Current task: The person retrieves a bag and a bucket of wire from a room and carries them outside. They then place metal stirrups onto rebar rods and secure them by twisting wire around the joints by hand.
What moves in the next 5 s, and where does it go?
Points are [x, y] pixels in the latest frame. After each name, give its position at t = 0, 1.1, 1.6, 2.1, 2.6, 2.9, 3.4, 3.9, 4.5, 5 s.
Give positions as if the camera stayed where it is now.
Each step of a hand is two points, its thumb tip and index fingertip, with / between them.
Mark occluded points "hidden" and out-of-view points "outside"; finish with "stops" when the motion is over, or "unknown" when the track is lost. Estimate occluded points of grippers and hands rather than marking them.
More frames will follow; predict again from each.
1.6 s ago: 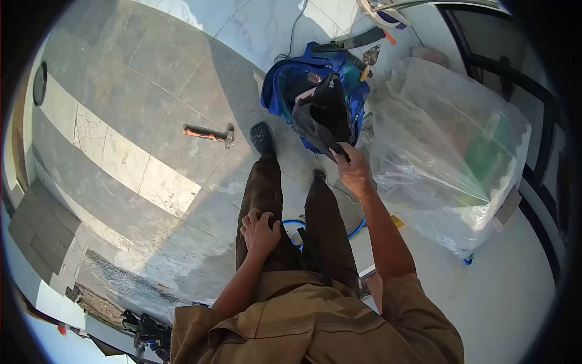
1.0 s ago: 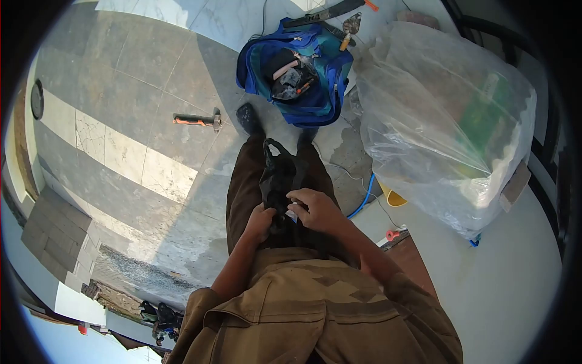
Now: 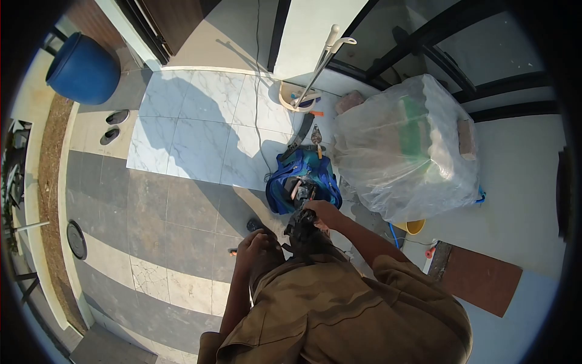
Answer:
crumpled black plastic bag: [303, 227] [175, 10] outside outside outside outside outside outside outside [438, 34]
left hand: [261, 235]/[263, 230] [171, 16]/[185, 18] outside outside outside outside outside outside outside [439, 32]/[437, 32]
right hand: [309, 220]/[306, 212] [177, 25]/[173, 17] outside outside outside outside outside outside [398, 6]/[395, 8] [445, 60]/[445, 66]

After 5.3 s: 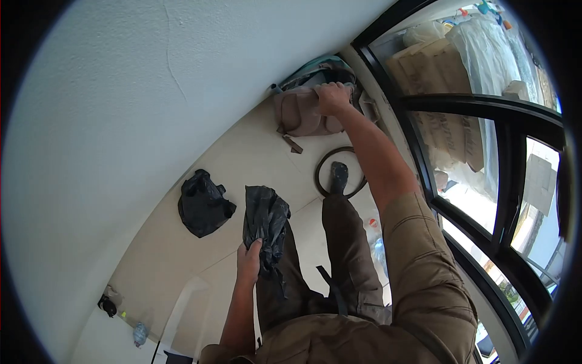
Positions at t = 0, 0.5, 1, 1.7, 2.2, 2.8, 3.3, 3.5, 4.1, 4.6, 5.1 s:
crumpled black plastic bag: [266, 223] [307, 194] [303, 238] [314, 230] [315, 228] [315, 226] [315, 226] [314, 226] [306, 197] [293, 184] [350, 268]
brown backpack with teal trim: [311, 102] [315, 128] [303, 166] [306, 175] [305, 174] [306, 173] [305, 171] [306, 172] [296, 150] [302, 123] [302, 123]
black plastic-wrapped bundle: hidden [350, 78] [350, 78] [328, 91] [328, 102] [319, 99] [324, 100] [324, 100] [324, 100] [324, 100] hidden
metal trowels with wooden handles: hidden [352, 103] [352, 103] [352, 103] [352, 103] [352, 103] [336, 104] [350, 101] [356, 110] [356, 110] hidden
left hand: [259, 240]/[263, 233] [302, 164]/[288, 182] [295, 211]/[288, 221] [305, 208]/[305, 213] [308, 205]/[306, 203] [310, 202]/[308, 198] [309, 201]/[307, 199] [309, 201]/[305, 198] [294, 165]/[295, 168] [284, 185]/[280, 188] [360, 295]/[342, 275]
right hand: [318, 106]/[314, 86] [324, 169]/[321, 168] [311, 210]/[308, 205] [326, 99]/[328, 98] [329, 114]/[333, 105] [314, 111]/[310, 105] [338, 116]/[346, 96] [342, 110]/[360, 99] [328, 154]/[329, 139] [338, 205]/[337, 200] [344, 261]/[342, 260]

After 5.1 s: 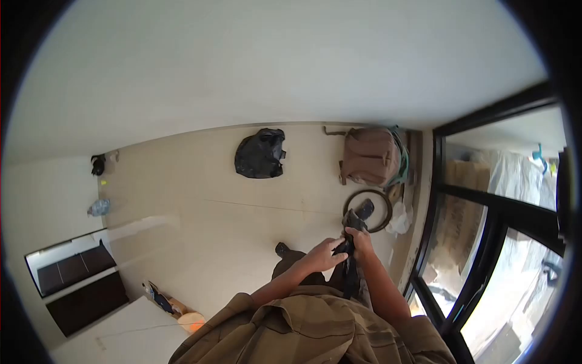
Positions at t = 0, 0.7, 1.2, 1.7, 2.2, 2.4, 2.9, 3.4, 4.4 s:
crumpled black plastic bag: [350, 235] [175, 272] [133, 285] [114, 276] [103, 275] [102, 278] [94, 274] [91, 273] [76, 245]
left hand: [345, 256]/[341, 237] [163, 284]/[177, 277] [137, 292]/[137, 287] [121, 282]/[123, 278] [111, 282]/[111, 279] [109, 284]/[109, 281] [97, 278]/[98, 276] [96, 277]/[96, 275] [63, 264]/[63, 261]
right hand: [349, 228]/[348, 228] [178, 280]/[180, 273] [126, 281]/[128, 278] [106, 275]/[107, 273] [95, 274]/[97, 273] [96, 277]/[97, 277] [90, 271]/[91, 270] [86, 272]/[87, 272] [76, 245]/[76, 243]

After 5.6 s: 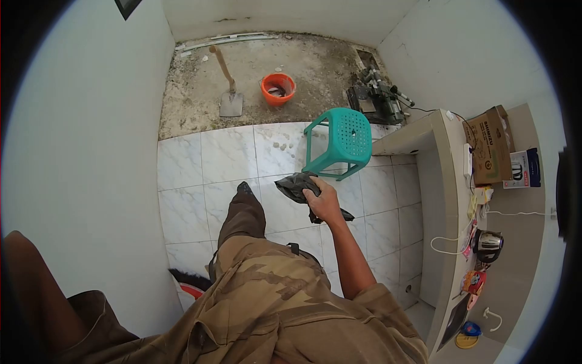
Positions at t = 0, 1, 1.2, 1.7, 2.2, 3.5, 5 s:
crumpled black plastic bag: [298, 187] [313, 74] [306, 76] [299, 93] [305, 69] outside outside
orange bucket of wire and stirrups: [278, 89] [278, 89] [278, 90] [276, 97] [272, 97] outside outside
right hand: [308, 189]/[313, 177] [305, 75]/[311, 76] [295, 78]/[305, 79] [291, 87]/[292, 88] [289, 69]/[286, 70] outside outside

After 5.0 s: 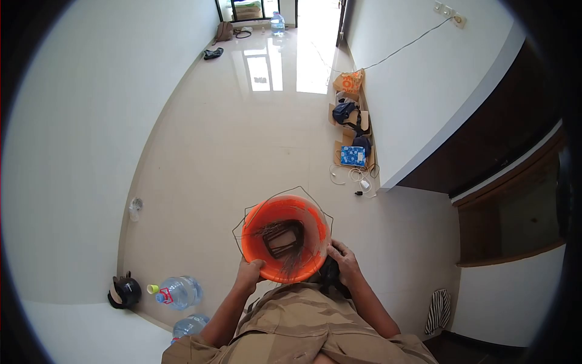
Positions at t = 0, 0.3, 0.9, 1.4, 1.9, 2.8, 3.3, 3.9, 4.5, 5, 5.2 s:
crumpled black plastic bag: [331, 273] [319, 161] [299, 46] [303, 20] [313, 9] [326, 4] [329, 3] outside outside outside outside
orange bucket of wire and stirrups: [285, 238] [283, 144] [277, 47] [289, 19] [302, 12] [318, 6] [323, 4] outside outside outside outside
left hand: [263, 261]/[260, 254] [264, 162]/[261, 161] [265, 52]/[264, 56] [280, 20]/[278, 23] [295, 11]/[293, 14] [314, 4]/[311, 6] [319, 1]/[317, 2] outside outside outside outside
right hand: [330, 247]/[327, 240] [315, 146]/[314, 149] [297, 44]/[298, 49] [303, 19]/[303, 23] [313, 11]/[313, 13] [326, 6]/[326, 7] [330, 4]/[330, 5] outside/[325, 0] outside/[319, 0] outside outside

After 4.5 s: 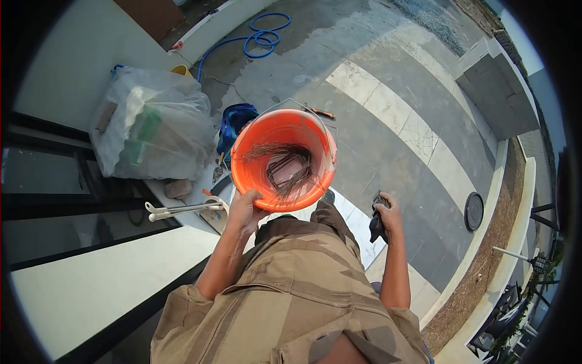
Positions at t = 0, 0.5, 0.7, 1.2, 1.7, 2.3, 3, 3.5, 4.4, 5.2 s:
crumpled black plastic bag: [378, 221] [284, 111] [280, 80] [272, 17] hidden hidden hidden hidden hidden hidden
orange bucket of wire and stirrups: [284, 161] [232, 72] [259, 56] [308, 6] outside outside outside outside outside outside
left hand: [260, 194]/[258, 179] [226, 97]/[217, 97] [257, 72]/[246, 74] [300, 7]/[291, 8] outside outside outside outside outside outside
right hand: [377, 206]/[380, 195] [299, 114]/[294, 101] [331, 85]/[332, 82] [330, 4]/[329, 9] outside outside outside outside outside outside

